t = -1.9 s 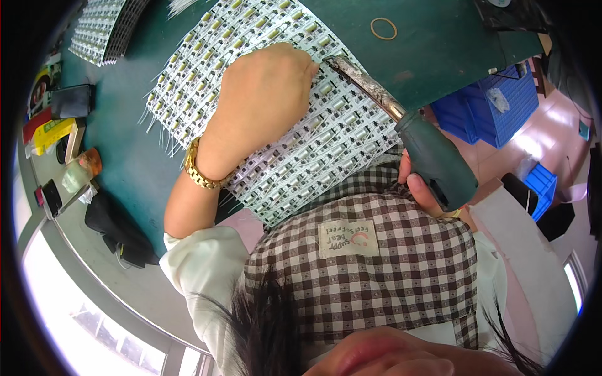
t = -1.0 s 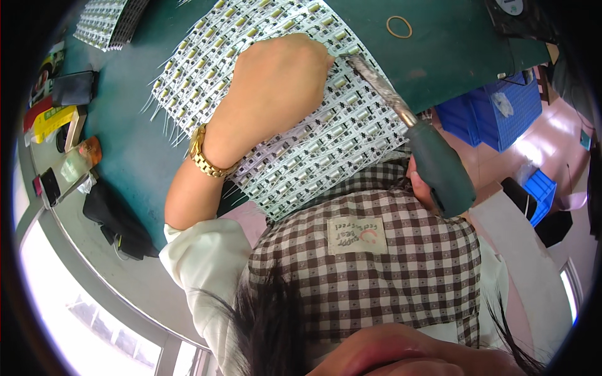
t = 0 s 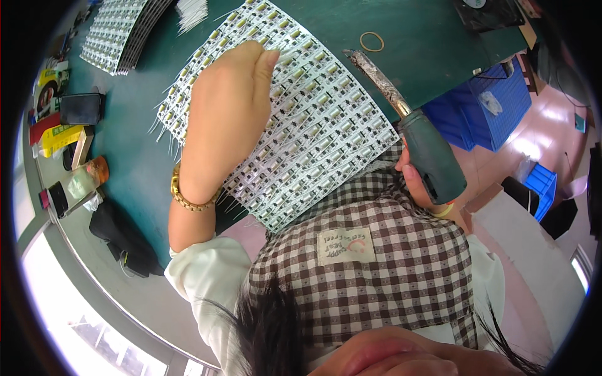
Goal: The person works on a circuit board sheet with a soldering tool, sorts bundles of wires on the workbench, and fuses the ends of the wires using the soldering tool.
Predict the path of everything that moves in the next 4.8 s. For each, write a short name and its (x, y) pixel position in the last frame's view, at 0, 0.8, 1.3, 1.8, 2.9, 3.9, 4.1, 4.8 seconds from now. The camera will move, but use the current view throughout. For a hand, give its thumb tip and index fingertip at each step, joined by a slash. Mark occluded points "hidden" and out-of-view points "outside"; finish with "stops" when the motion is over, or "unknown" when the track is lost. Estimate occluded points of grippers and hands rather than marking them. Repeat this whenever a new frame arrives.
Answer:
green soldering gun: (420, 134) (428, 155) (422, 156) (412, 158) (416, 157) (426, 150) (428, 154) (431, 153)
small bunch of short white wires: (280, 46) (307, 79) (321, 97) hidden hidden hidden hidden hidden
left hand: (283, 63)/(266, 80) (315, 91)/(297, 102) (314, 90)/(292, 101) (313, 91)/(294, 104) (311, 93)/(295, 104) (312, 92)/(294, 103) (309, 93)/(287, 103) (318, 96)/(301, 102)
right hand: (400, 166)/(399, 154) (411, 182)/(408, 151) (405, 180)/(401, 159) (392, 182)/(398, 156) (403, 182)/(399, 166) (403, 168)/(408, 166) (413, 184)/(411, 148) (406, 187)/(404, 154)

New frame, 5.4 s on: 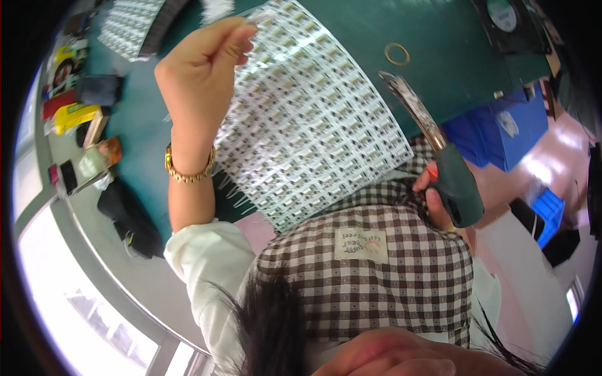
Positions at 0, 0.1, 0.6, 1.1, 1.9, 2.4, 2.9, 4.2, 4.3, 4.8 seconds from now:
green soldering gun: (451, 164) (452, 161) (452, 159) (463, 117) (463, 88) (459, 81) (475, 77) (455, 151) (456, 154) (450, 170)
small bunch of short white wires: (254, 19) outside (209, 7) (354, 69) (399, 129) (401, 134) hidden hidden hidden hidden
left hand: (250, 32)/(250, 25) (214, 11)/(216, 7) (211, 7)/(205, 4) (332, 79)/(339, 75) (392, 145)/(388, 137) (388, 138)/(392, 133) (367, 108)/(368, 102) (348, 97)/(331, 99) stops
right hand: (425, 188)/(425, 174) (428, 187)/(430, 163) (428, 186)/(432, 159) (432, 156)/(435, 125) (406, 131)/(425, 95) (412, 128)/(424, 91) (441, 119)/(442, 89) (421, 181)/(428, 148) (422, 183)/(429, 150) (425, 203)/(423, 191)

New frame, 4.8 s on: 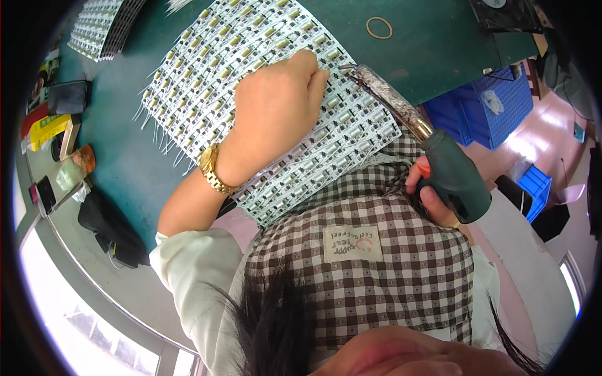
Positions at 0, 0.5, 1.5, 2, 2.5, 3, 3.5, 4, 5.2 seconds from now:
green soldering gun: (444, 152) (436, 141) (454, 141) (448, 148) (449, 153) (437, 153) (431, 153) (453, 156) (426, 155)
left hand: (325, 77)/(306, 82) (325, 75)/(310, 78) (320, 73)/(305, 75) (331, 86)/(315, 87) (325, 91)/(316, 93) (319, 93)/(313, 93) (313, 100)/(313, 95) (314, 94)/(313, 92) (313, 93)/(312, 91)
right hand: (418, 188)/(416, 175) (417, 184)/(414, 173) (424, 179)/(427, 143) (423, 192)/(422, 155) (421, 191)/(422, 173) (415, 192)/(414, 175) (411, 192)/(415, 164) (418, 190)/(420, 179) (405, 187)/(410, 164)

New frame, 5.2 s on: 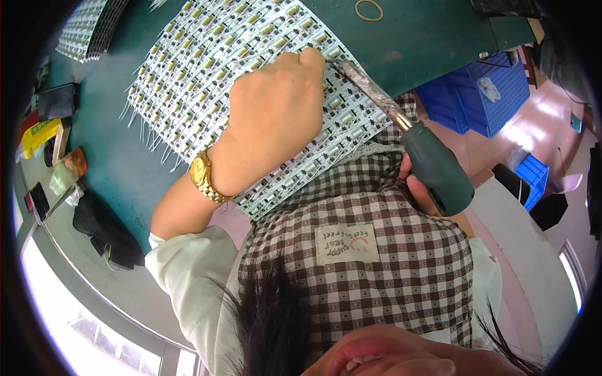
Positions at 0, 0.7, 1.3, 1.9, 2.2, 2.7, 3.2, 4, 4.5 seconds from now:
green soldering gun: (423, 146) (452, 138) (449, 150) (437, 148) (433, 148) (435, 148) (448, 149) (439, 141) (457, 148)
left hand: (302, 82)/(300, 80) (299, 82)/(291, 82) (313, 84)/(302, 83) (311, 87)/(303, 85) (309, 86)/(302, 85) (312, 83)/(300, 83) stops
right hand: (402, 178)/(406, 155) (423, 177)/(421, 140) (416, 188)/(416, 176) (415, 184)/(414, 167) (410, 188)/(411, 166) (408, 183)/(411, 161) (418, 186)/(419, 173) (416, 186)/(412, 165) (424, 190)/(419, 161)

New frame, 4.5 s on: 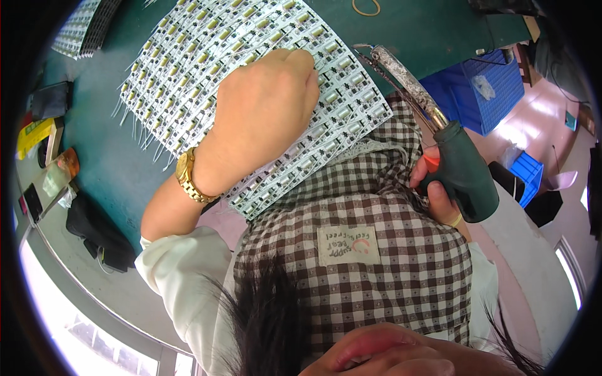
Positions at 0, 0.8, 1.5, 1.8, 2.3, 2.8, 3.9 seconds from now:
green soldering gun: (456, 146) (457, 158) (439, 160) (446, 161) (439, 159) (433, 161) (445, 163)
left hand: (310, 77)/(296, 81) (321, 85)/(306, 89) (322, 89)/(305, 92) (326, 94)/(305, 98) (327, 91)/(302, 97) (328, 93)/(304, 98) (320, 82)/(303, 82)
right hand: (423, 189)/(418, 159) (428, 184)/(423, 169) (415, 191)/(412, 158) (415, 191)/(414, 177) (413, 191)/(409, 158) (413, 191)/(410, 170) (418, 188)/(416, 150)

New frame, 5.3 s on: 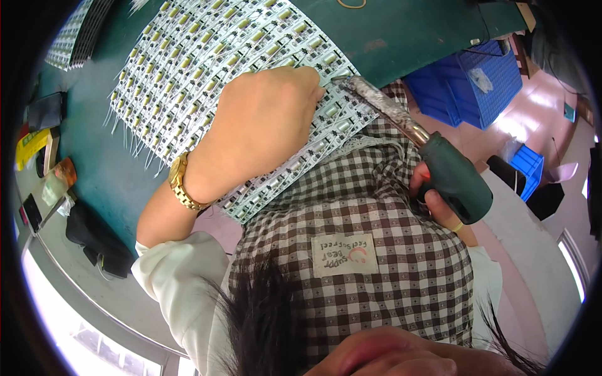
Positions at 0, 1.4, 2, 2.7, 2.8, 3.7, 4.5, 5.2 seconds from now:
green soldering gun: (444, 156) (451, 143) (450, 149) (430, 160) (430, 159) (434, 148) (448, 153) (460, 153)
white circuit board sheet: (241, 92) (241, 92) (241, 92) (241, 92) (241, 92) (241, 92) (228, 99) (219, 78)
left hand: (315, 93)/(295, 99) (127, 3)/(124, 0) (325, 104)/(320, 108) (313, 101)/(303, 112) (314, 100)/(303, 112) (313, 100)/(301, 109) (312, 95)/(301, 102) (243, 76)/(235, 80)
right hand: (422, 197)/(420, 162) (424, 179)/(420, 148) (418, 178)/(418, 172) (409, 192)/(410, 167) (414, 189)/(411, 170) (415, 185)/(413, 166) (426, 192)/(419, 151) (433, 181)/(433, 148)

